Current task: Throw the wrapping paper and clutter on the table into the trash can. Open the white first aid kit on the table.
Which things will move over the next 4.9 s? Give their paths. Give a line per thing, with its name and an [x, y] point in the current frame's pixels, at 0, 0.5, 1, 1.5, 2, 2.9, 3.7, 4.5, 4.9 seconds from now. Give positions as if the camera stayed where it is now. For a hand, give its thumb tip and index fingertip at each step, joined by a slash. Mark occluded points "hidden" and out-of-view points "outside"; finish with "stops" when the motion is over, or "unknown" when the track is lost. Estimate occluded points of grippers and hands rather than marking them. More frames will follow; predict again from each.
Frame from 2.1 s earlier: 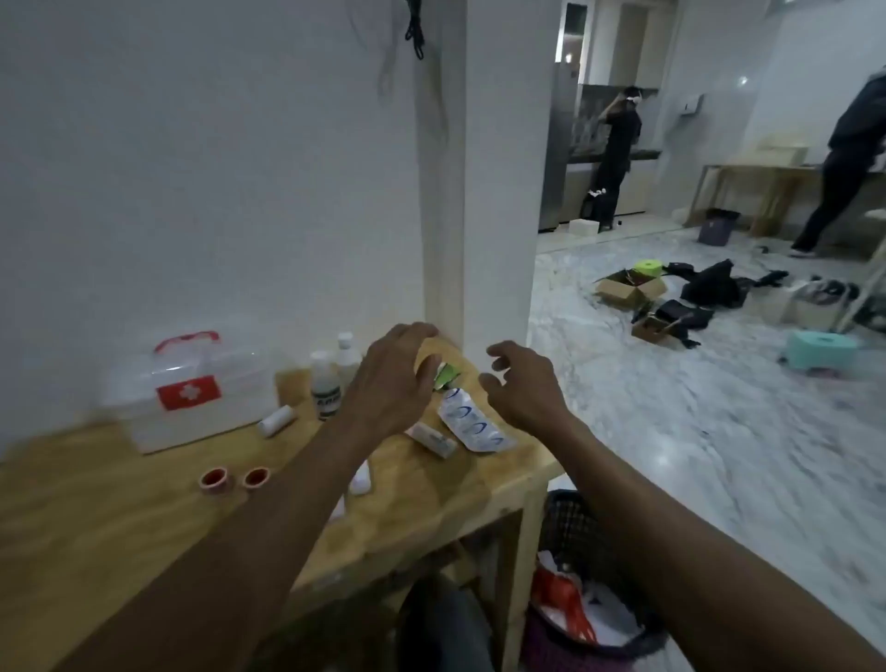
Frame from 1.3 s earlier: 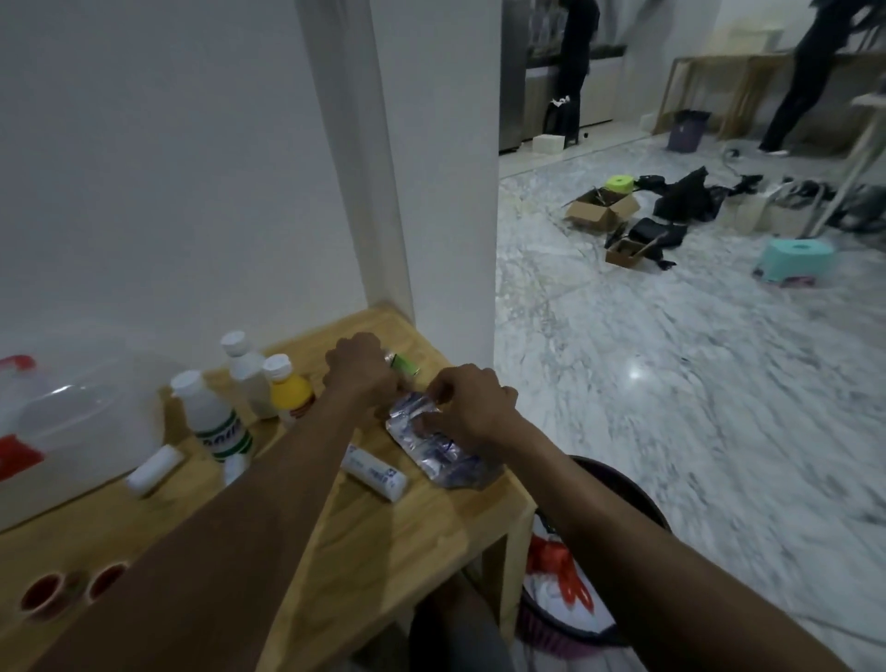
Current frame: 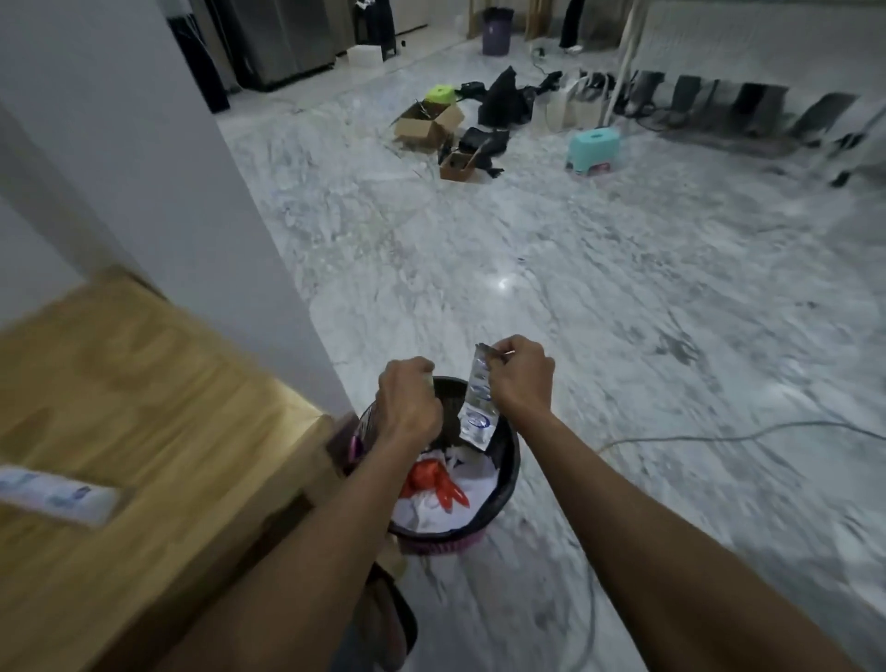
small green wrapper: [363, 384] [403, 467] [440, 542] hidden hidden hidden hidden hidden hidden
silver foil medicine strip: [480, 399] [465, 470] stops
left hand: [416, 399]/[427, 364] [433, 396]/[421, 370] [437, 370]/[416, 327] [92, 405]/[26, 332] outside outside outside outside outside
right hand: [500, 356]/[491, 356] [481, 383]/[492, 370] [491, 355]/[497, 336] [217, 325]/[229, 278] outside outside outside outside outside

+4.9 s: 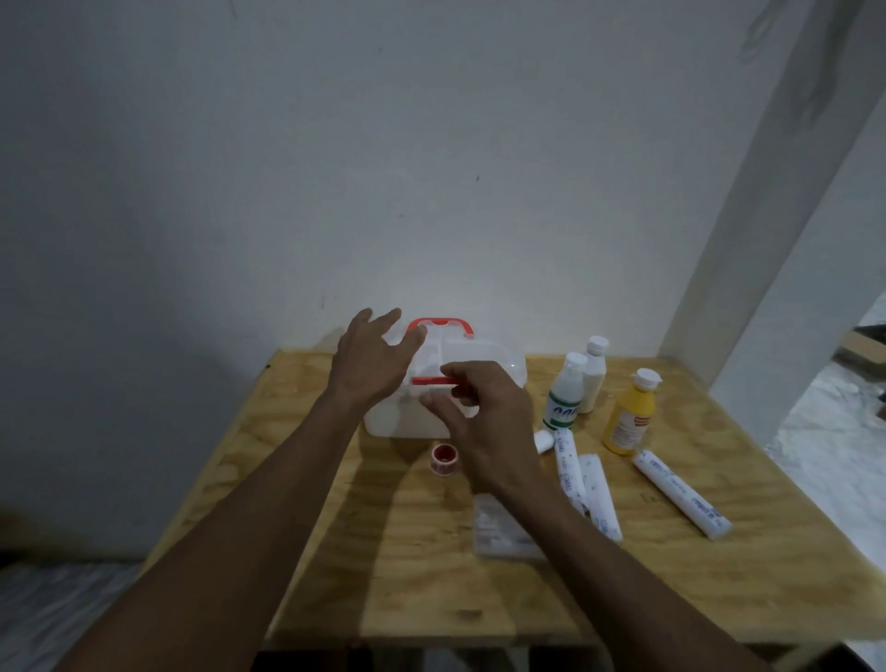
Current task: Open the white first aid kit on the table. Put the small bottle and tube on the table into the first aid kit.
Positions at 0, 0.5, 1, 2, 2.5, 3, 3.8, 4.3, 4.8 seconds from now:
clear flat case of cotton swabs: [507, 531] [507, 531] [507, 531] [507, 531] [507, 531] [507, 531] [511, 444] [492, 361] [466, 390]
left hand: [419, 323]/[396, 305] [398, 311]/[371, 305] [359, 301]/[347, 311] [429, 342]/[395, 322] [427, 344]/[395, 327] [428, 351]/[399, 332] [428, 352]/[402, 331] [432, 335]/[411, 322] [428, 339]/[411, 322]
right hand: [425, 388]/[439, 367] [444, 363]/[446, 351] [447, 277]/[451, 267] [447, 213]/[454, 203] [464, 222]/[466, 203] [502, 505]/[496, 462] [477, 443]/[477, 376] [457, 327]/[482, 296] [454, 387]/[463, 360]

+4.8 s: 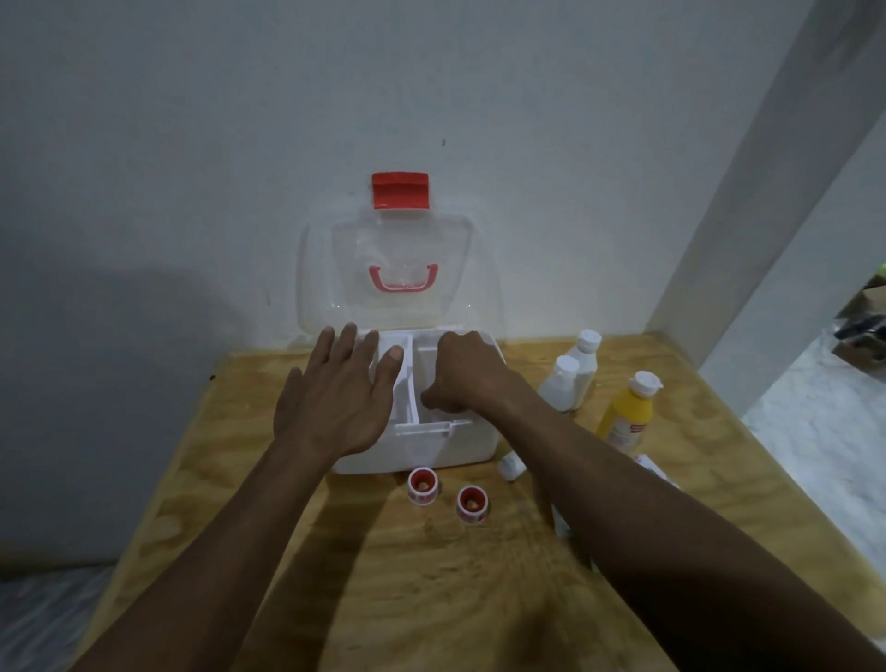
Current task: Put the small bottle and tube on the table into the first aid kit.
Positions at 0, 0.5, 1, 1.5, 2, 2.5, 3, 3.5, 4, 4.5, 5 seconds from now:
red and white tape roll: [422, 485] [422, 485] [422, 485] [422, 485] [422, 485] [426, 485] [423, 489] [424, 500] [323, 371] [331, 357] [337, 365]
red and white tape roll: [472, 503] [472, 503] [472, 503] [472, 503] [472, 503] [472, 500] [468, 502] [472, 506] [400, 360] [354, 346] [357, 355]
left hand: [395, 353]/[374, 325] [392, 353]/[373, 326] [388, 356]/[373, 326] [385, 357]/[370, 326] [383, 336]/[362, 312] [436, 502]/[434, 486] [422, 509]/[429, 486] [417, 514]/[428, 485] [331, 373]/[324, 375] [339, 368]/[333, 352] [346, 371]/[340, 355]
right hand: [429, 397]/[438, 362] [436, 360]/[444, 372] [420, 349]/[416, 360] [411, 350]/[409, 363] [457, 343]/[451, 340] [471, 516]/[469, 496] [469, 512]/[471, 514] [470, 515]/[472, 519] [393, 368]/[396, 363] [353, 352]/[351, 336] [355, 354]/[351, 343]

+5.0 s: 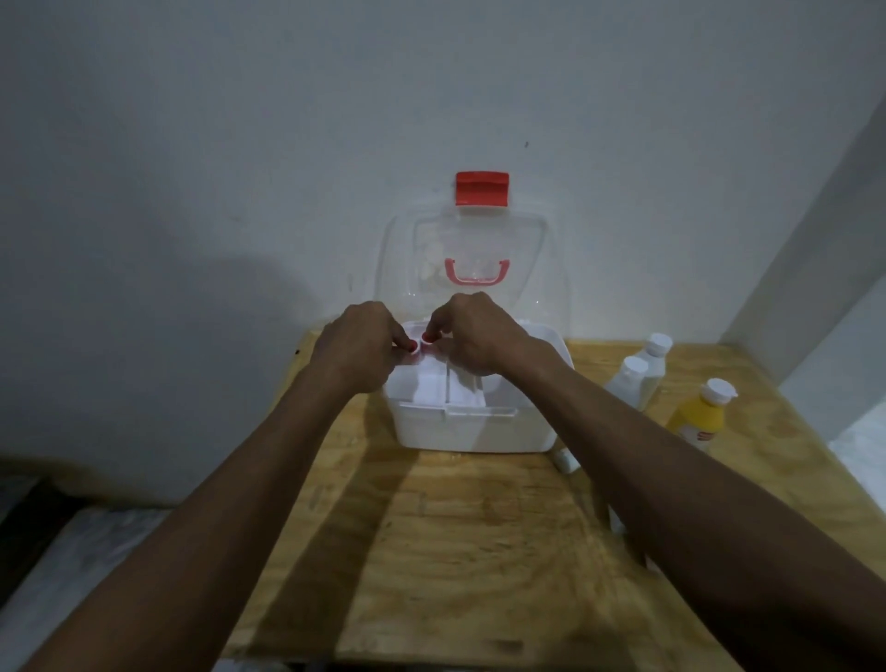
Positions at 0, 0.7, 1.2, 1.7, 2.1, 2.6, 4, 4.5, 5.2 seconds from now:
short white gauze roll: [566, 460] [566, 460] [566, 460] [576, 470] [474, 419] [411, 375] [415, 388] stops
long white wrapped bandage roll: [670, 537] [670, 537] [671, 525] [681, 522] [596, 440] [470, 358] [463, 367] stops
long white roll with blue print: [634, 500] [634, 500] [634, 500] [634, 500] [634, 500] [634, 500] [634, 500] [635, 469] [586, 436]
long white roll with blue print: [737, 508] [737, 508] [737, 508] [737, 508] [737, 508] [737, 508] hidden [690, 476] [617, 448]
left hand: [420, 354]/[414, 339] [554, 446]/[545, 424] [605, 464]/[600, 472] [590, 479]/[583, 447] [493, 434]/[480, 399] [417, 378]/[412, 351] [641, 468]/[618, 442] [655, 486]/[605, 448] [599, 438]/[598, 389]
right hand: [428, 340]/[425, 329] [649, 432]/[638, 423] [656, 497]/[663, 476] [671, 500]/[675, 476] [583, 424]/[593, 391] [463, 348]/[479, 325] [701, 455]/[693, 442] [701, 481]/[721, 462] [636, 436]/[624, 387]

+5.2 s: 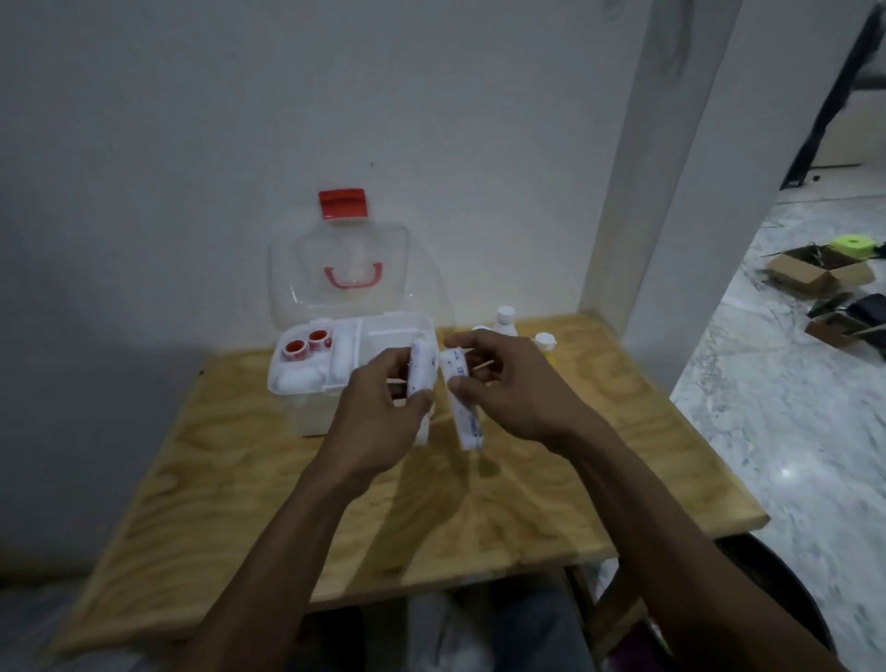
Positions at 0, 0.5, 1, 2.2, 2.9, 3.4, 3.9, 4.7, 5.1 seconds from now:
long white roll with blue print: [419, 385] [367, 317] [368, 359] [372, 357] [370, 363] stops
long white roll with blue print: [461, 396] [401, 319] [398, 356] [396, 371] stops
white bottle with green label: [476, 361] [476, 361] [476, 361] [476, 361] [476, 361] [484, 343] [494, 368] [362, 286] [377, 329]
yellow bottle with white cap: [545, 348] [545, 348] [545, 348] [545, 348] [542, 359] [539, 368] [545, 373] [412, 289] [407, 329]
left hand: [431, 386]/[429, 348] [373, 311]/[366, 275] [377, 359]/[372, 337] [373, 331]/[368, 366] [441, 327]/[433, 300] [499, 351]/[477, 313] [499, 357]/[502, 347] [362, 262]/[358, 253] [382, 312]/[380, 307]
right hand: [456, 378]/[446, 343] [398, 302]/[393, 285] [397, 358]/[389, 339] [401, 355]/[384, 338] [508, 305]/[494, 288] [529, 356]/[543, 323] [541, 355]/[545, 341] [413, 270]/[417, 251] [404, 320]/[405, 304]

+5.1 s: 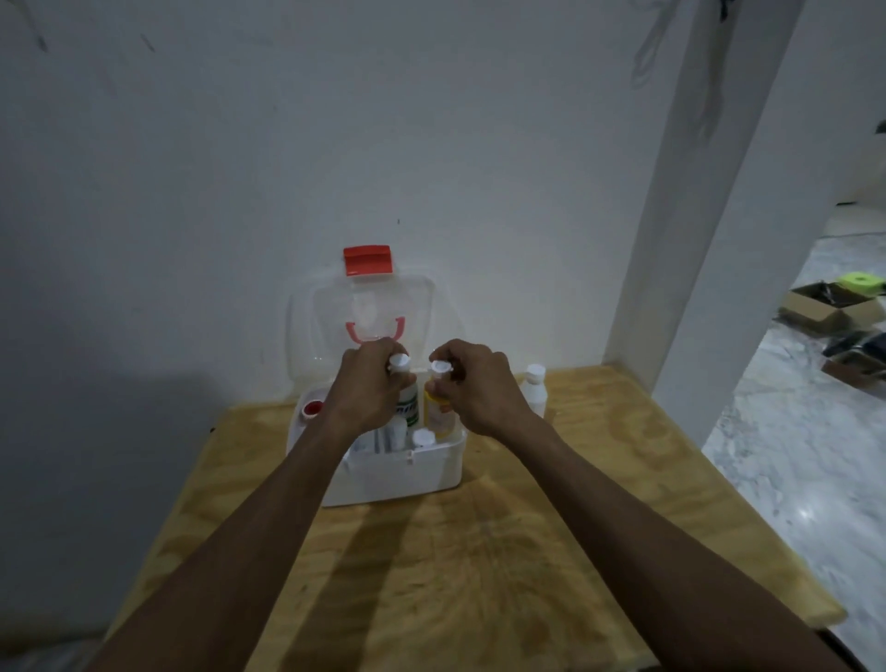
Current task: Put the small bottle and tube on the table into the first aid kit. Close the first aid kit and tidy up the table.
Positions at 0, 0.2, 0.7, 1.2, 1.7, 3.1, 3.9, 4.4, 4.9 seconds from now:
yellow bottle with white cap: [439, 396] [438, 405] [435, 411] stops
plain white bottle: [533, 391] [533, 391] [533, 391] [525, 414] [507, 389] [426, 391] [423, 385] stops
left hand: [409, 374]/[407, 368] [416, 394]/[413, 385] [414, 397]/[409, 371] [372, 414]/[359, 396] [372, 415]/[367, 389] [370, 417]/[366, 390] [370, 417]/[366, 390] [368, 416]/[366, 389] [343, 401]/[321, 389]
right hand: [433, 384]/[434, 366] [433, 402]/[432, 383] [446, 399]/[433, 375] [516, 378]/[515, 363] [509, 354]/[509, 336] [418, 377]/[421, 362] [395, 276]/[399, 251] [372, 257]/[386, 247] [382, 287]/[384, 294]

